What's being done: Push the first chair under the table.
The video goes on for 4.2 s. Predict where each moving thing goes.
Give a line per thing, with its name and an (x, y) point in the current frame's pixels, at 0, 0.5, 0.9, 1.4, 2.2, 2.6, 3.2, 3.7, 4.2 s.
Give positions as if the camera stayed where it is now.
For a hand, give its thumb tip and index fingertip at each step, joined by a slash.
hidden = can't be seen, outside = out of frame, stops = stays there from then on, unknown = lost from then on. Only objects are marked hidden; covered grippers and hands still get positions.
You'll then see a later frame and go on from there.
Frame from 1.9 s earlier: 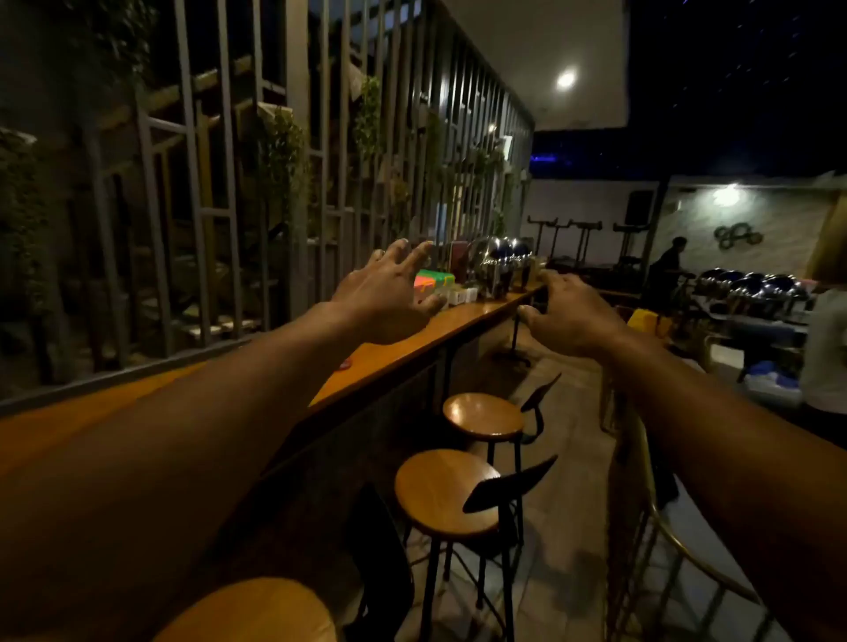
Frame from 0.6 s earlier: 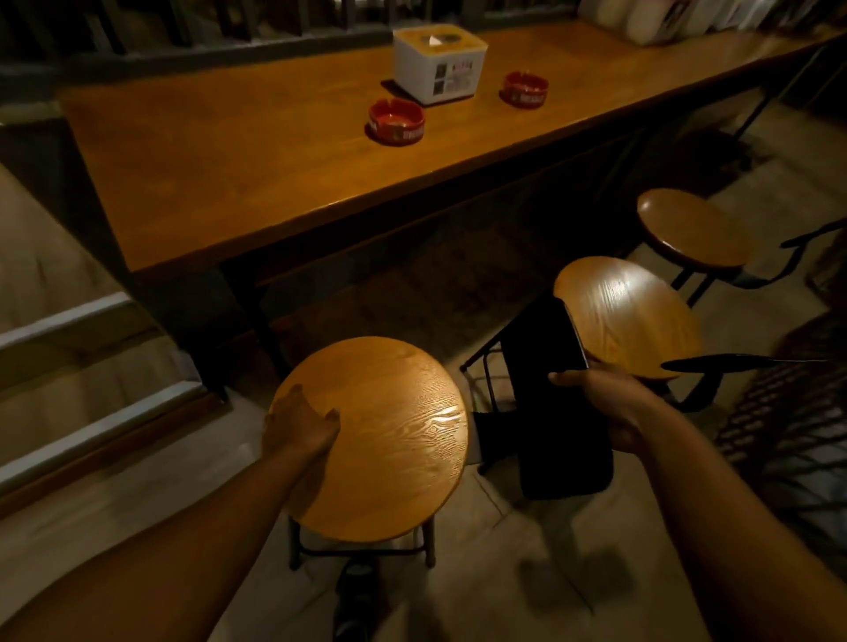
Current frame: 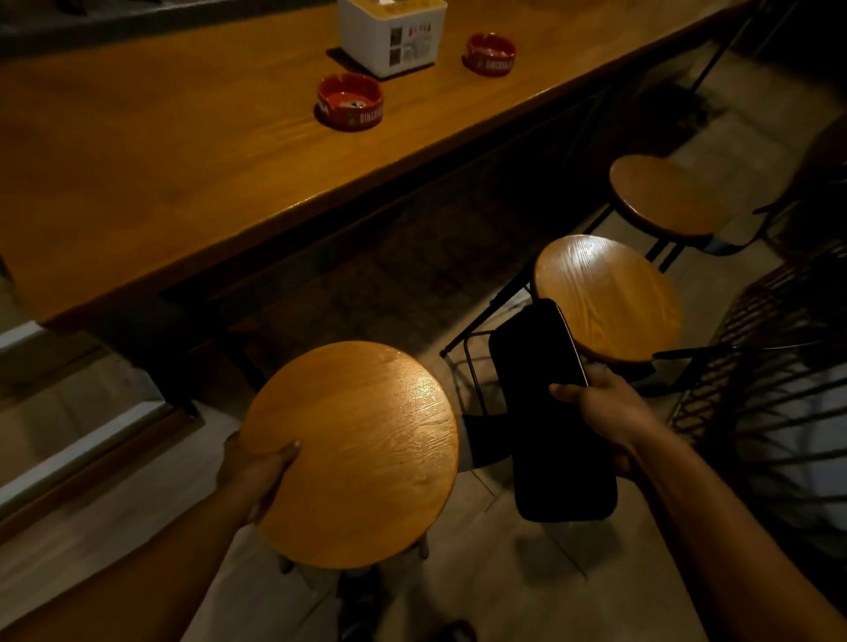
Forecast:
bar chair with round wooden seat and black frame: (360, 453) (395, 386) (421, 348) (420, 341) (472, 365) (464, 356) (393, 317) (376, 301) (374, 302)
left hand: (309, 438)/(250, 431) (347, 365)/(321, 333) (372, 324)/(352, 290) (379, 315)/(362, 282) (605, 461)/(573, 436) (524, 482)/(543, 460) (413, 377)/(423, 367) (389, 350)/(402, 339) (387, 326)/(396, 322)
right hand: (554, 390)/(546, 377) (592, 409)/(588, 393) (586, 392)/(589, 375) (567, 387)/(575, 372) (611, 382)/(593, 366) (596, 361)/(591, 365) (506, 315)/(502, 308) (489, 285)/(483, 282) (481, 270)/(469, 268)

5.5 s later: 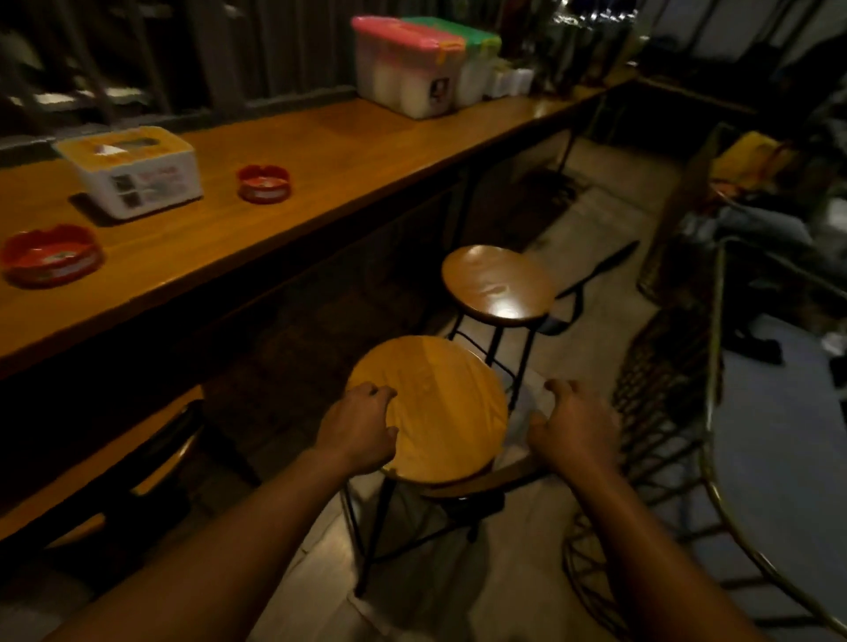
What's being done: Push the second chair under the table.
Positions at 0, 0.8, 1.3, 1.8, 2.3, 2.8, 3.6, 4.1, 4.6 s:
bar chair with round wooden seat and black frame: (434, 421) (425, 404) (362, 360) (367, 355) (388, 352) (380, 354) (329, 329) (317, 327) (321, 329)
left hand: (400, 428)/(394, 387) (395, 439)/(347, 396) (342, 398)/(293, 373) (359, 373)/(328, 370) (407, 399)/(400, 391) (385, 388)/(389, 381) (339, 347)/(345, 336) (323, 328)/(328, 319) (326, 320)/(327, 310)
right hand: (534, 413)/(549, 387) (529, 445)/(530, 431) (458, 359)/(458, 354) (464, 331)/(458, 335) (478, 338)/(468, 332) (479, 337)/(480, 340) (419, 282)/(417, 284) (405, 269)/(402, 273) (408, 272)/(406, 272)

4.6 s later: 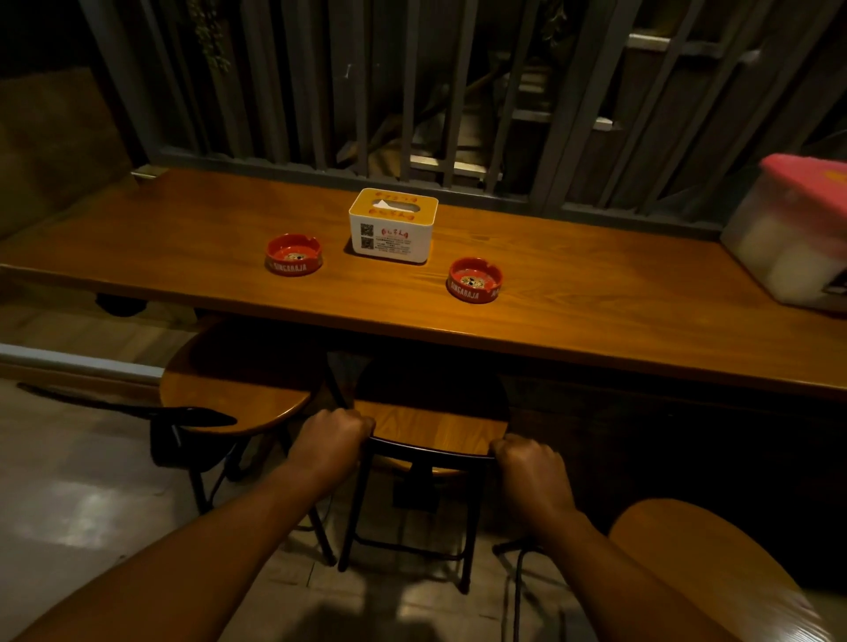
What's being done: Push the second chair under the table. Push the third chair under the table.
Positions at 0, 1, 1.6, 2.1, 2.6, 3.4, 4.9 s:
bar chair with round wooden seat and black frame: (429, 434) (457, 441) (426, 433) stops
bar chair with round wooden seat and black frame: (715, 569) (715, 569) (693, 627) (664, 606) (635, 528) (623, 488) (636, 463)
left hand: (356, 439)/(372, 431) (450, 472)/(461, 438) outside/(692, 641) outside/(627, 578) (629, 557)/(588, 494) (652, 490)/(621, 467) (665, 482)/(669, 478)
right hand: (509, 473)/(501, 472) (547, 527)/(566, 478) outside outside outside outside (814, 508)/(799, 505)

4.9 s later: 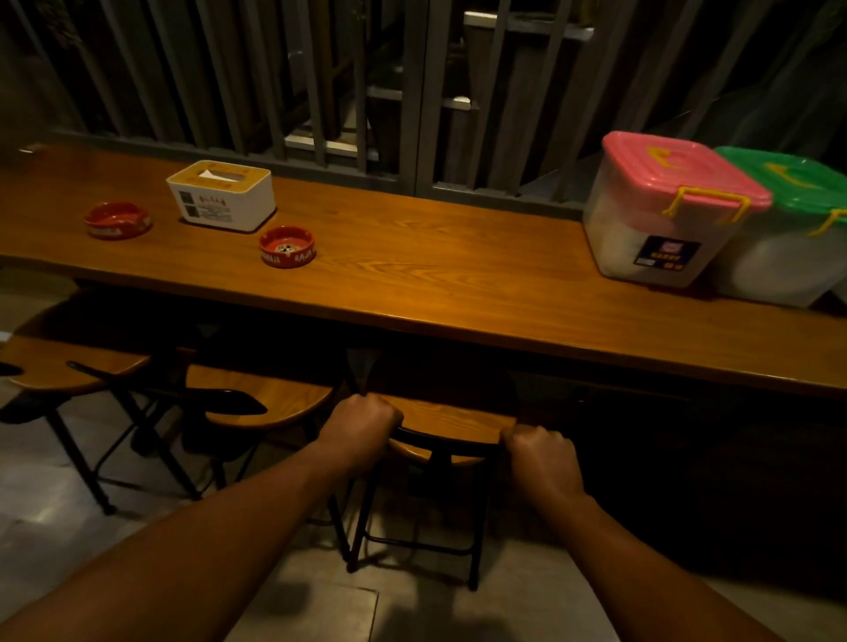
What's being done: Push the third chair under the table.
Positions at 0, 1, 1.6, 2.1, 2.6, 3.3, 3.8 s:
bar chair with round wooden seat and black frame: (439, 426) (455, 428) (453, 432) (454, 433) (428, 435) (342, 441) (342, 441)
left hand: (381, 427)/(390, 425) (392, 422)/(404, 420) (392, 423)/(404, 422) (388, 425)/(398, 425) (351, 451)/(367, 405) (33, 383)/(61, 327) (31, 291)/(60, 236)
right hand: (517, 454)/(507, 452) (529, 463)/(520, 461) (520, 460)/(508, 452) (520, 460)/(507, 453) (474, 462)/(474, 435) (213, 412)/(246, 381) (107, 318)/(152, 278)

